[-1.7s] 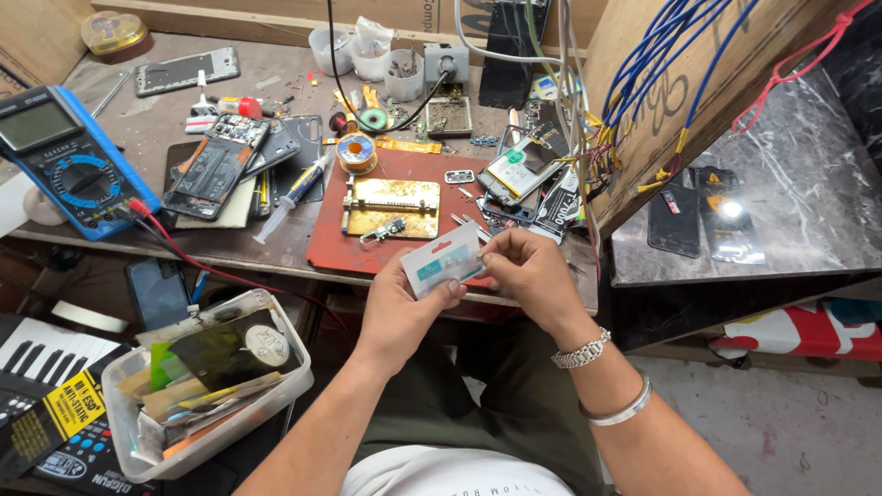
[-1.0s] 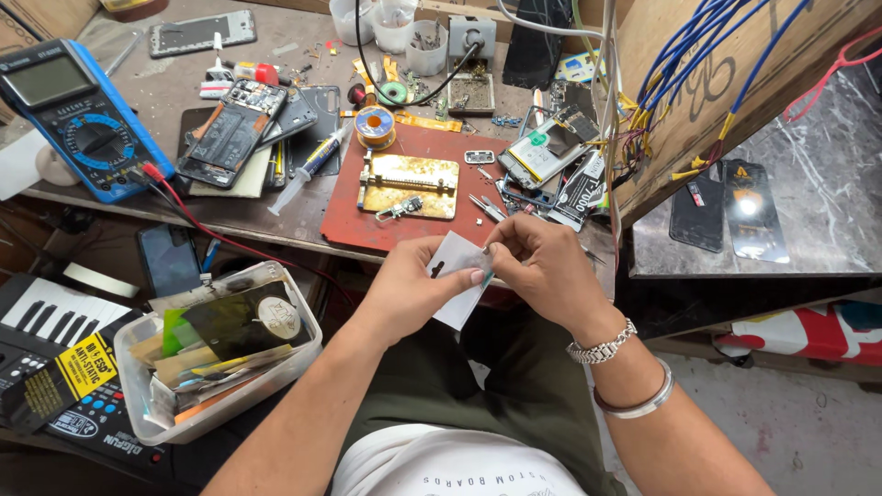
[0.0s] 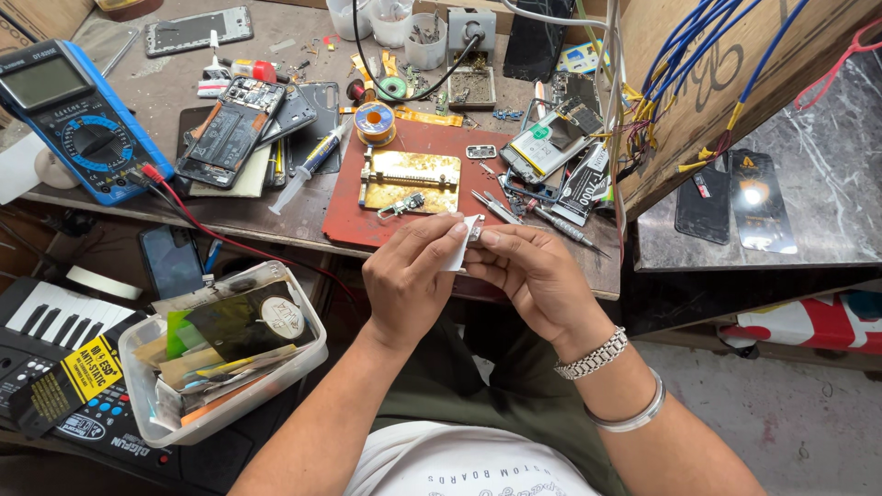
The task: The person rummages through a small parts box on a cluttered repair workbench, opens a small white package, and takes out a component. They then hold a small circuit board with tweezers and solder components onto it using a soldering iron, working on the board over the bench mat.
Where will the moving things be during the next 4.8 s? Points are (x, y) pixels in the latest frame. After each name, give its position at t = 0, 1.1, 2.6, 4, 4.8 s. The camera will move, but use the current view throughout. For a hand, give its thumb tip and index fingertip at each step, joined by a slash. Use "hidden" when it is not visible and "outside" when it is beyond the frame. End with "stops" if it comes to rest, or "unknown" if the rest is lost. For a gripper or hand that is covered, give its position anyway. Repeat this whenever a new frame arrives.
small white package: (464, 242) (472, 258) (469, 252) (460, 235) (443, 244)
left hand: (453, 240)/(463, 223) (467, 260)/(476, 242) (464, 258)/(470, 237) (471, 239)/(470, 216) (462, 225)/(461, 211)
right hand: (497, 235)/(477, 236) (493, 239)/(491, 246) (490, 228)/(471, 230) (490, 219)/(476, 223) (479, 218)/(474, 214)

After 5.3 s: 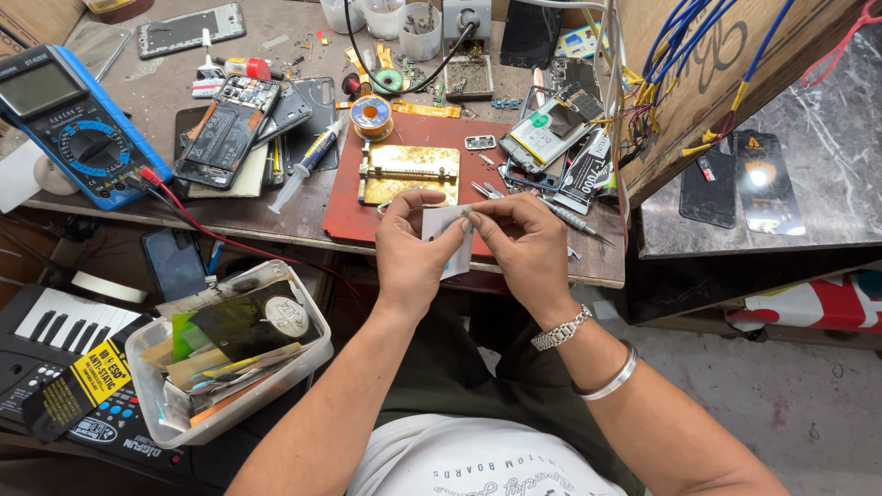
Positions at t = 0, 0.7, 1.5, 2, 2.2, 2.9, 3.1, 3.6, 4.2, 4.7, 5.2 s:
small white package: (448, 240) (451, 256) (455, 258) (449, 253) (449, 253) (449, 257) (449, 258) (452, 257) (453, 252) (444, 230) (442, 220)
left hand: (466, 219)/(443, 196) (471, 239)/(457, 210) (470, 244)/(459, 214) (465, 234)/(446, 205) (466, 235)/(446, 204) (467, 238)/(448, 209) (468, 240)/(449, 211) (468, 237)/(449, 211) (463, 229)/(438, 208) (452, 213)/(423, 204) (455, 216)/(437, 198)
right hand: (475, 216)/(475, 210) (480, 227)/(484, 220) (479, 230)/(483, 219) (489, 223)/(486, 210) (484, 235)/(476, 219) (485, 245)/(479, 227) (484, 249)/(480, 227) (481, 231)/(487, 224) (474, 241)/(479, 228) (509, 211)/(488, 206) (505, 206)/(478, 191)

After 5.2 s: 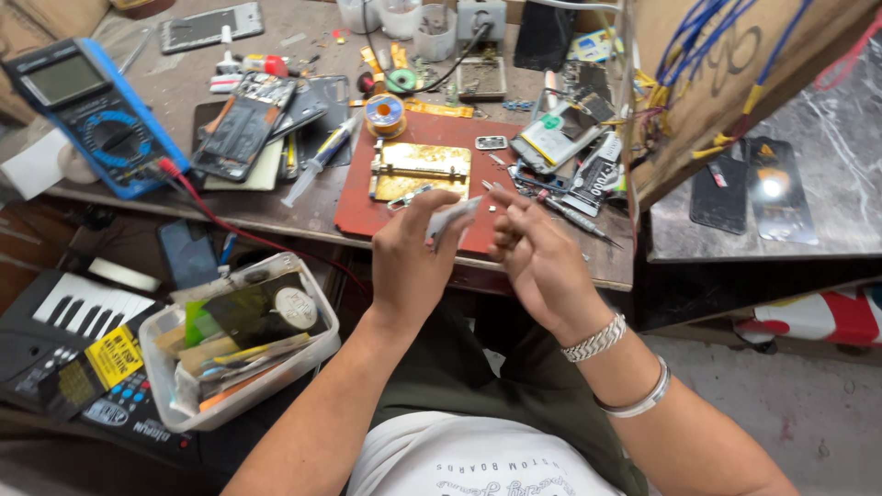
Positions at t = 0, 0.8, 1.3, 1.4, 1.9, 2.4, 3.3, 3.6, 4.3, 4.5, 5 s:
small white package: (453, 218) (235, 273) hidden hidden hidden hidden hidden hidden hidden hidden hidden
clear plastic parts box: (238, 342) (238, 342) (241, 324) (237, 324) (94, 354) outside hidden hidden hidden hidden hidden
small green circuit board: (404, 200) (404, 200) (404, 200) (404, 200) (404, 200) (404, 200) (409, 195) (415, 199) (452, 220) stops
tiny metal component: hidden hidden hidden hidden hidden hidden hidden (495, 212) (484, 222) (481, 225) (473, 231)
left hand: (467, 214)/(449, 196) (271, 276)/(244, 219) (232, 377)/(176, 368) (237, 411)/(173, 391) (137, 490)/outside outside (406, 211)/(396, 193) (408, 216)/(399, 190) (446, 238)/(434, 223) (443, 242)/(427, 226) (441, 245)/(439, 237)
right hand: (516, 206)/(489, 190) (317, 295)/(279, 270) (323, 290)/(327, 277) (320, 286)/(322, 295) (248, 244)/(245, 249) (156, 289)/(129, 296) (492, 213)/(508, 185) (500, 230)/(514, 204) (493, 238)/(511, 208) (489, 237)/(511, 201) (482, 242)/(498, 209)

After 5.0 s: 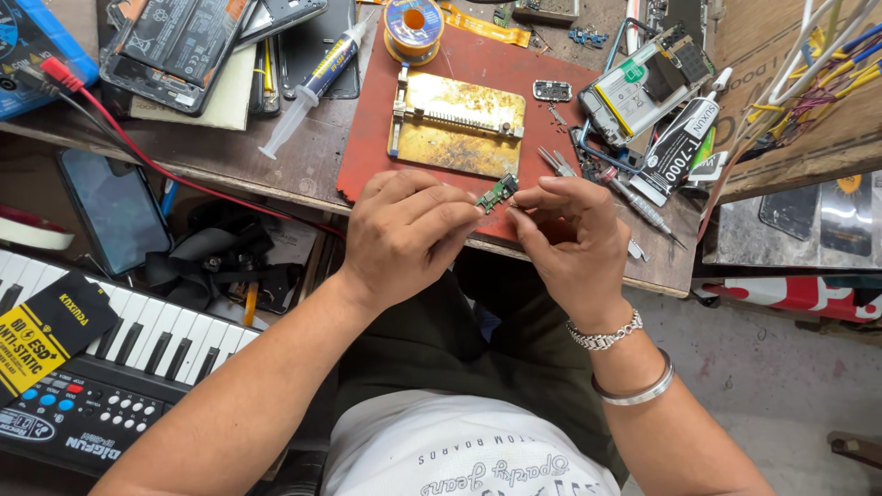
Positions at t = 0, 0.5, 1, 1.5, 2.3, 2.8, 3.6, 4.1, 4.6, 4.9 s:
tiny metal component: (509, 203) (502, 202) (489, 203) (490, 202) (488, 206) stops
right hand: (516, 215)/(548, 181) (510, 208)/(528, 193) (503, 209)/(507, 197) (511, 207)/(536, 204) (518, 208)/(533, 203) (517, 208)/(534, 216) (507, 212)/(559, 189) (514, 208)/(540, 172) (505, 220)/(540, 172) (503, 218)/(539, 192)

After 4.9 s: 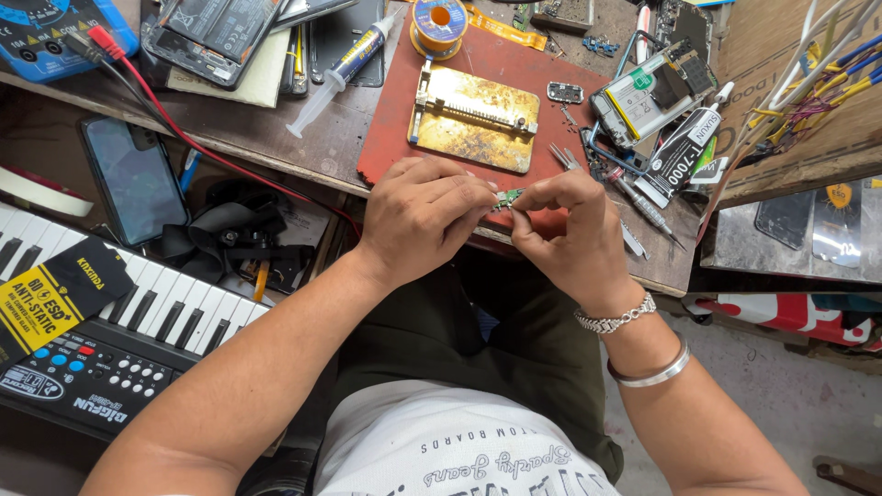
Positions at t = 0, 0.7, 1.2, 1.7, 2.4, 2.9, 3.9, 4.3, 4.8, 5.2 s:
metal tweezers: (597, 200) (597, 200) (597, 200) (597, 200) (597, 200) (598, 196) (579, 255) (428, 213) (441, 214) (445, 214)
left hand: (483, 206)/(487, 201) (485, 206)/(486, 200) (480, 206)/(487, 200) (480, 203)/(484, 199) (477, 203)/(480, 202) (480, 197)/(480, 198) (536, 237)/(560, 207) (460, 197)/(469, 186) (477, 217)/(479, 200) (476, 218)/(475, 204)
right hand: (512, 213)/(550, 188) (515, 217)/(527, 185) (514, 217)/(518, 197) (518, 219)/(523, 202) (573, 194)/(591, 183) (605, 232)/(622, 217) (580, 251)/(600, 240) (582, 6)/outside unknown

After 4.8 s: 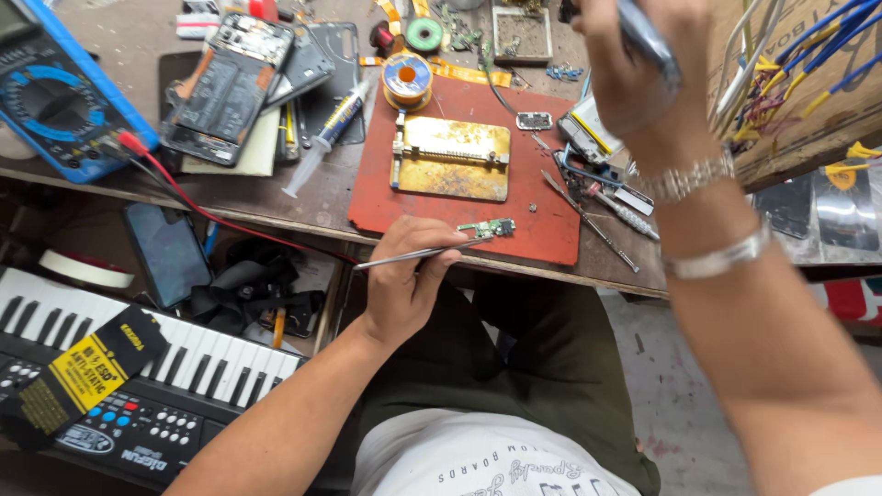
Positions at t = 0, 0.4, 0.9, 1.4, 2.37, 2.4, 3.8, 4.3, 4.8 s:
blue soldering iron: hidden (616, 255) (544, 274) (542, 270) (545, 271) (545, 271) (545, 271) (597, 270) (601, 242)
left hand: (461, 249)/(461, 233) (460, 250)/(457, 238) (460, 255)/(452, 241) (461, 258)/(455, 248) (472, 263)/(464, 245) (471, 263)/(464, 245) (471, 259)/(464, 246) (471, 259)/(463, 249) (468, 247)/(463, 238)

